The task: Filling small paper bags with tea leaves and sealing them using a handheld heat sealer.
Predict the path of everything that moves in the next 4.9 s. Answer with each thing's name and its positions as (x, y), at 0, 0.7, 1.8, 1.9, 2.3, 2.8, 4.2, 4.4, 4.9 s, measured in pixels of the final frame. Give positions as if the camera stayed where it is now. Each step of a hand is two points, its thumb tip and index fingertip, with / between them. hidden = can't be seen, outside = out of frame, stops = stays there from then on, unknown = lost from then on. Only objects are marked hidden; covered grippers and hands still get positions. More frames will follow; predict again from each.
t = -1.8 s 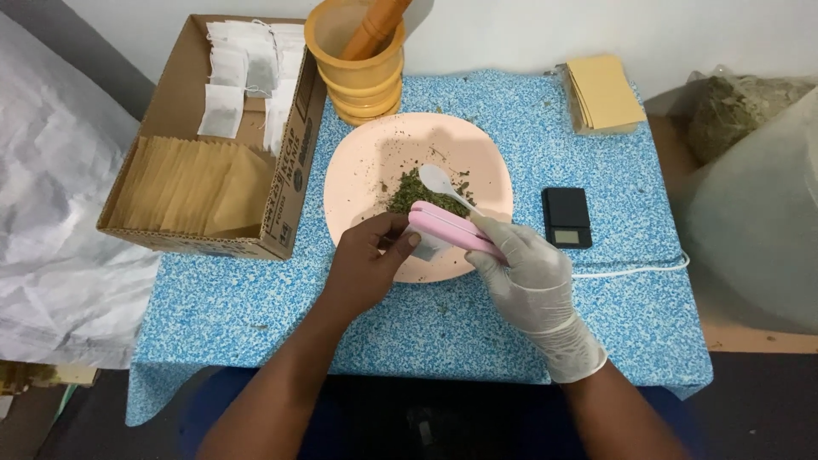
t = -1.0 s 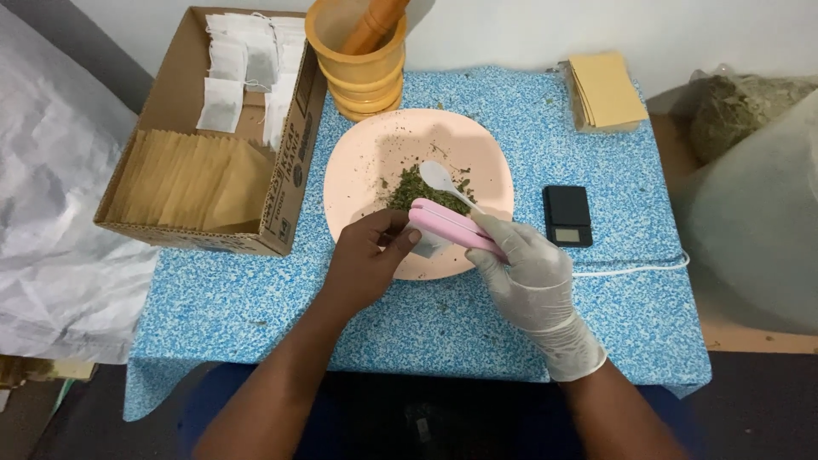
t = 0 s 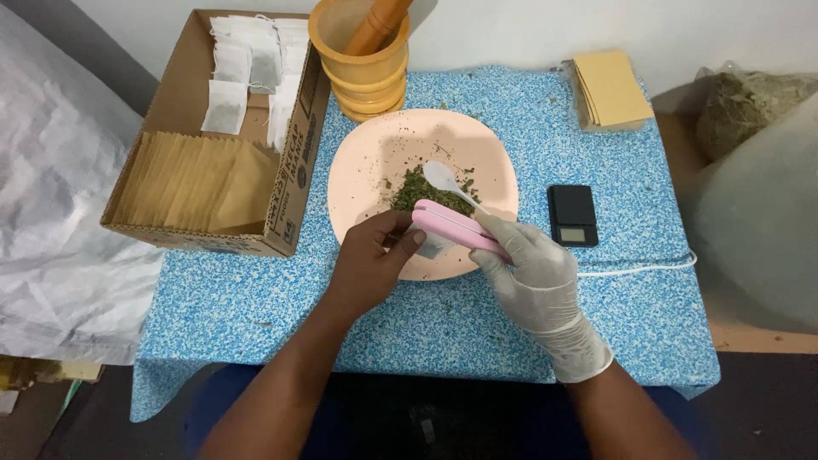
pink handheld heat sealer: (473, 233) (472, 233) (473, 237) (472, 237) (480, 231) (638, 189) (644, 199) stops
white filled tea bag: (432, 243) (431, 243) (432, 245) (432, 246) (430, 246) (411, 247) (391, 284) (385, 286) (390, 274)
brown paper pouch: (612, 88) (612, 88) (612, 88) (612, 88) (612, 88) (612, 88) (612, 88) (619, 84) (636, 81)
left hand: (418, 230)/(424, 225) (420, 230)/(424, 225) (421, 230)/(425, 225) (420, 231)/(425, 227) (417, 232)/(420, 229) (396, 239)/(406, 241) (412, 279)/(408, 255) (405, 280)/(401, 259) (400, 271)/(398, 256)
right hand: (470, 246)/(482, 216) (470, 247)/(481, 215) (467, 250)/(479, 220) (468, 251)/(479, 221) (477, 249)/(488, 212) (633, 200)/(645, 194) (630, 103)/(655, 104) (635, 106)/(654, 100) (662, 97)/(667, 100)

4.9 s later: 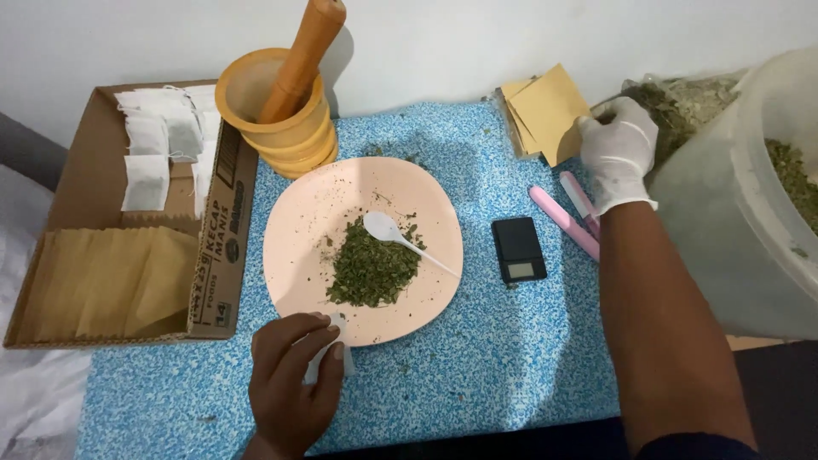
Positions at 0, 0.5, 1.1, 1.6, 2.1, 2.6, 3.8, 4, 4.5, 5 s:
white filled tea bag: (330, 350) (314, 345) (306, 389) stops
brown paper pouch: (553, 114) (470, 209) (358, 310) (350, 305) (319, 306) (330, 299) (342, 312) (350, 305) (337, 298) (331, 312)
left hand: (338, 348)/(334, 332) (338, 326)/(336, 303) (342, 288)/(338, 262) (336, 292)/(325, 261) (379, 313)/(361, 273) (369, 317)/(360, 279) (372, 348)/(371, 303) (362, 328)/(370, 295) (357, 319)/(365, 282) (358, 317)/(366, 286)
right hand: (585, 120)/(591, 122) (537, 182)/(533, 167) (418, 296)/(427, 242) (415, 296)/(431, 251) (387, 306)/(386, 280) (384, 316)/(396, 270) (385, 349)/(385, 292) (381, 335)/(388, 282) (378, 307)/(387, 327) (372, 311)/(374, 310)

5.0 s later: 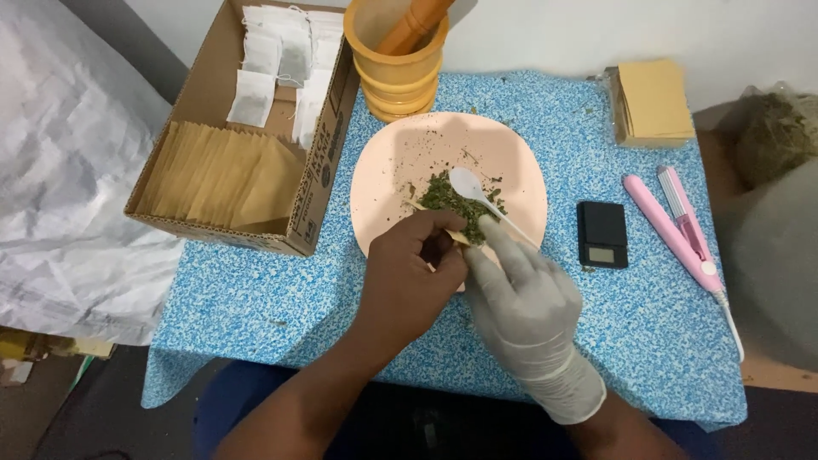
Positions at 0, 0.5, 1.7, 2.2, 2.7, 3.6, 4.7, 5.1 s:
brown paper pouch: (452, 233) (443, 219) (463, 247) (462, 249) (465, 248) (470, 251) (451, 287) (443, 282)
left hand: (455, 253)/(466, 227) (470, 251)/(477, 226) (450, 260)/(474, 225) (434, 246)/(459, 224) (422, 232)/(445, 218) (420, 233)/(445, 211) (428, 305)/(473, 239) (422, 303)/(461, 245)
right hand: (468, 252)/(472, 250) (490, 235)/(490, 243) (488, 250)/(495, 255) (473, 268)/(489, 256) (473, 271)/(486, 261) (476, 274)/(472, 246) (509, 292)/(508, 330) (486, 285)/(477, 305)

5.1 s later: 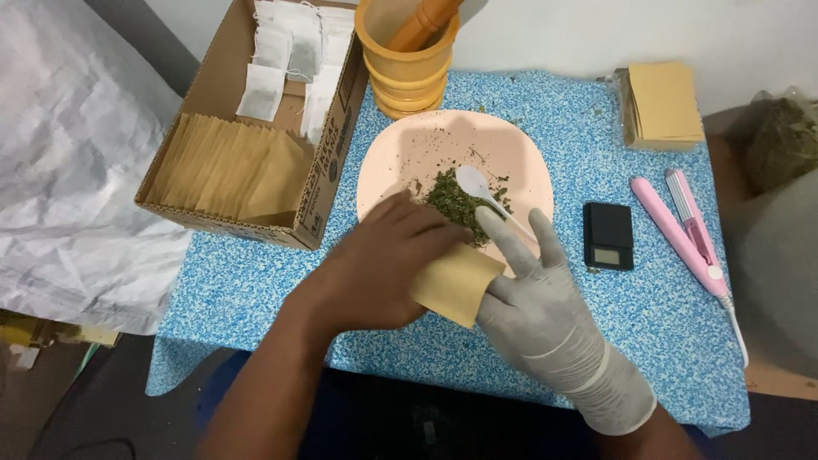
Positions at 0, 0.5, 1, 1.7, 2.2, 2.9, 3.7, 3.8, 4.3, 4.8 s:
white filled tea bag: (407, 298) (407, 298) (407, 298) (438, 264) (522, 242) (520, 239) (508, 243) (509, 241) (500, 251) (498, 257)
brown paper pouch: (450, 279) (437, 268) (382, 235) (395, 234) (442, 235) (455, 241) (454, 239) (452, 238) (457, 243) (462, 251)
left hand: (428, 298)/(469, 243) (427, 301)/(462, 233) (396, 270)/(404, 193) (406, 256)/(411, 191) (439, 247)/(453, 193) (441, 251)/(461, 199) (443, 254)/(456, 197) (442, 255)/(453, 195) (442, 260)/(461, 201) (448, 265)/(471, 205)
right hand: (493, 283)/(483, 303) (479, 284)/(475, 302) (426, 262)/(418, 229) (447, 257)/(446, 254) (545, 232)/(541, 230) (536, 230)/(538, 225) (517, 236)/(517, 235) (519, 237)/(519, 238) (510, 245)/(514, 237) (502, 253)/(510, 243)

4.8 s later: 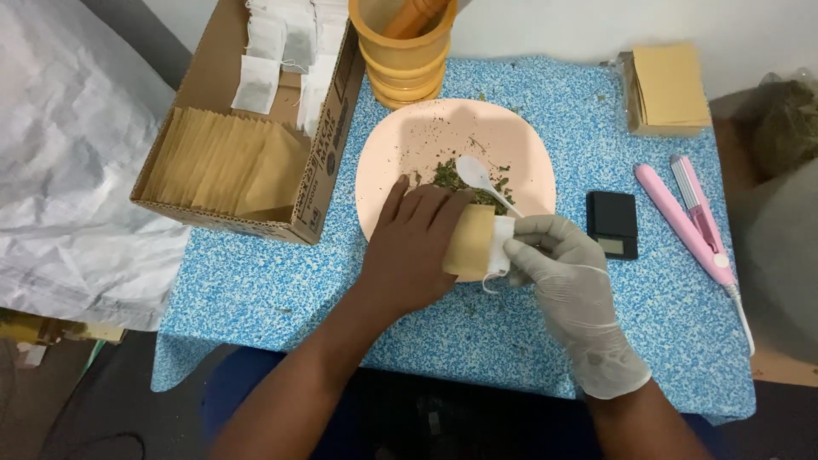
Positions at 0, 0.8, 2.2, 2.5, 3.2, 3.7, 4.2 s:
brown paper pouch: (463, 240) (467, 253) (466, 293) (474, 268) (481, 262) (471, 281) (463, 284)
left hand: (449, 255)/(471, 194) (464, 290)/(486, 212) (454, 314)/(515, 265) (430, 263)/(481, 233) (451, 263)/(478, 228) (439, 280)/(495, 251) (456, 304)/(502, 249)
right hand: (504, 241)/(512, 231) (503, 254)/(494, 254) (483, 284)/(494, 300) (493, 276)/(488, 261) (504, 285)/(505, 274) (485, 275)/(492, 284) (466, 298)/(499, 298)

